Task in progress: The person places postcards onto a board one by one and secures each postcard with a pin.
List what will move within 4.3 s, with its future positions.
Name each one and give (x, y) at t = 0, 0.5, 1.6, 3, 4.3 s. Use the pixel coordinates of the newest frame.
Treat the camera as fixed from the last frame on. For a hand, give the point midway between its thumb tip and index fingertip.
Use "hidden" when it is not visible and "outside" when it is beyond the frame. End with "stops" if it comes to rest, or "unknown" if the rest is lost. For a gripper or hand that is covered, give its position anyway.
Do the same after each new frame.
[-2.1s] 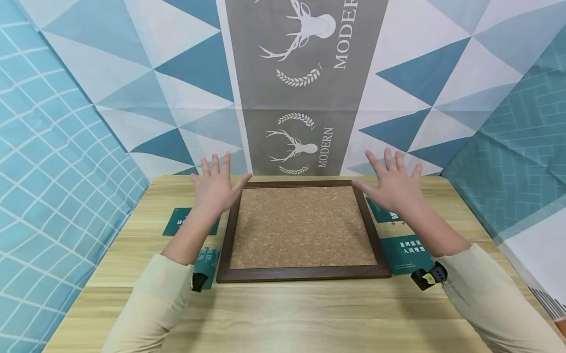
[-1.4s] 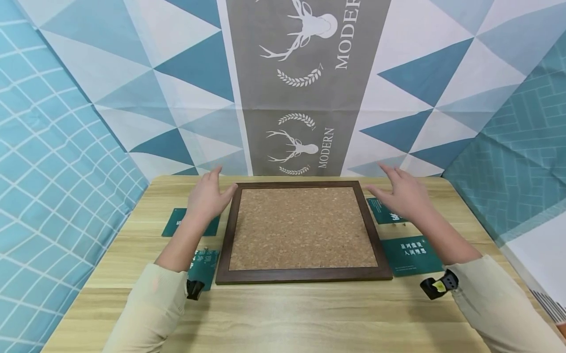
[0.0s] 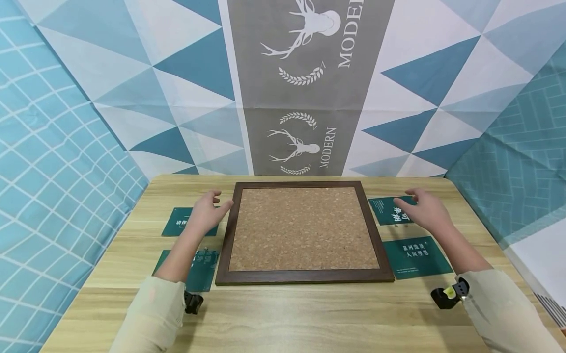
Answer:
left hand: (219, 196) (221, 203) (224, 212) (227, 219) (227, 221)
right hand: (398, 196) (404, 201) (413, 211) (415, 220) (420, 221)

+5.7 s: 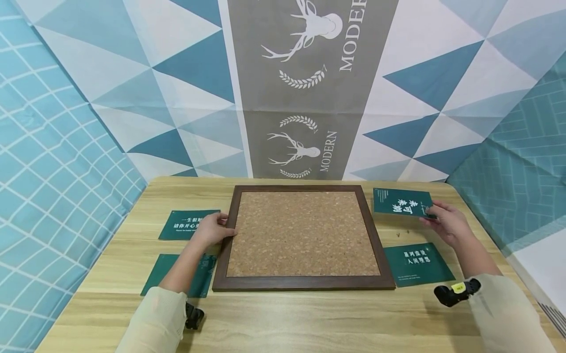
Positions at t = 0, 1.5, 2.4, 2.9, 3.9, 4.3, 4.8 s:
green postcard with white calligraphy: (403, 202) (378, 197) (357, 197) (344, 197) (323, 196) (317, 197) (310, 198)
right hand: (424, 205) (401, 199) (378, 199) (366, 199) (346, 198) (339, 199) (330, 199)

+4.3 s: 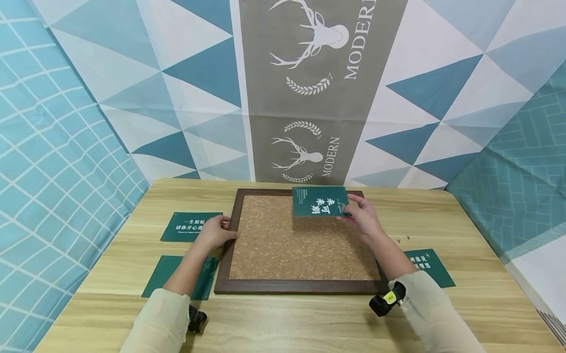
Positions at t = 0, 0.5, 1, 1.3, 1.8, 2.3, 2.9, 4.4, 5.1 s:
green postcard with white calligraphy: (320, 201) (313, 201) (306, 203) (303, 203) (294, 205) (289, 205) (283, 207) (275, 212) (275, 213)
right hand: (342, 203) (333, 203) (326, 203) (323, 204) (313, 206) (306, 207) (301, 208) (292, 213) (290, 215)

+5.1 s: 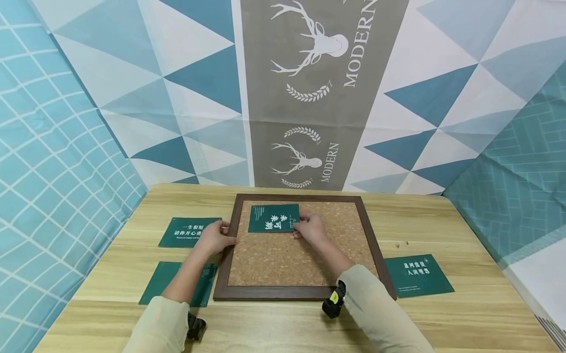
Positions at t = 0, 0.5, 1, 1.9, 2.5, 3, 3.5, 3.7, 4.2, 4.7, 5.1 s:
right hand: (290, 220) (290, 222) (291, 222) (300, 215) (315, 212) (326, 210) (336, 211) (340, 212) (355, 214) (373, 216) (385, 219)

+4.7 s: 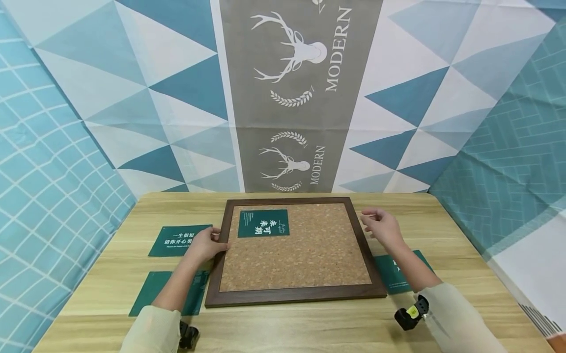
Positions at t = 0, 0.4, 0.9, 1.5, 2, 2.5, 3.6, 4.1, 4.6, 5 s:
small pushpin: (395, 240) (395, 240) (395, 240) (395, 240) (395, 240) (394, 240) (393, 238) (391, 234) (382, 227) (373, 224)
left hand: (217, 240) (217, 239) (217, 240) (217, 240) (217, 240) (217, 240) (217, 240) (218, 239) (218, 231) (222, 225)
right hand: (360, 215) (371, 217) (385, 224) (397, 233) (398, 239) (395, 242) (394, 238) (391, 234) (380, 227) (372, 223)

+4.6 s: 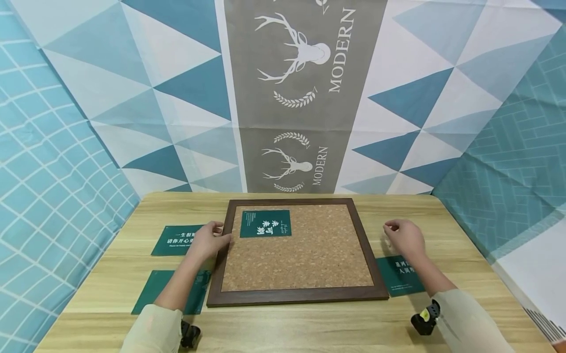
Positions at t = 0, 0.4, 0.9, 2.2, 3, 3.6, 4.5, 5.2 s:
small pushpin: (385, 228) (376, 225) (367, 222) (346, 220) (334, 222) (329, 222) (311, 224) (299, 225)
left hand: (220, 231) (224, 225) (228, 223) (241, 221) (250, 224) (254, 227) (255, 230) (256, 231)
right hand: (383, 228) (374, 225) (366, 223) (344, 221) (330, 222) (324, 224) (307, 225) (294, 228)

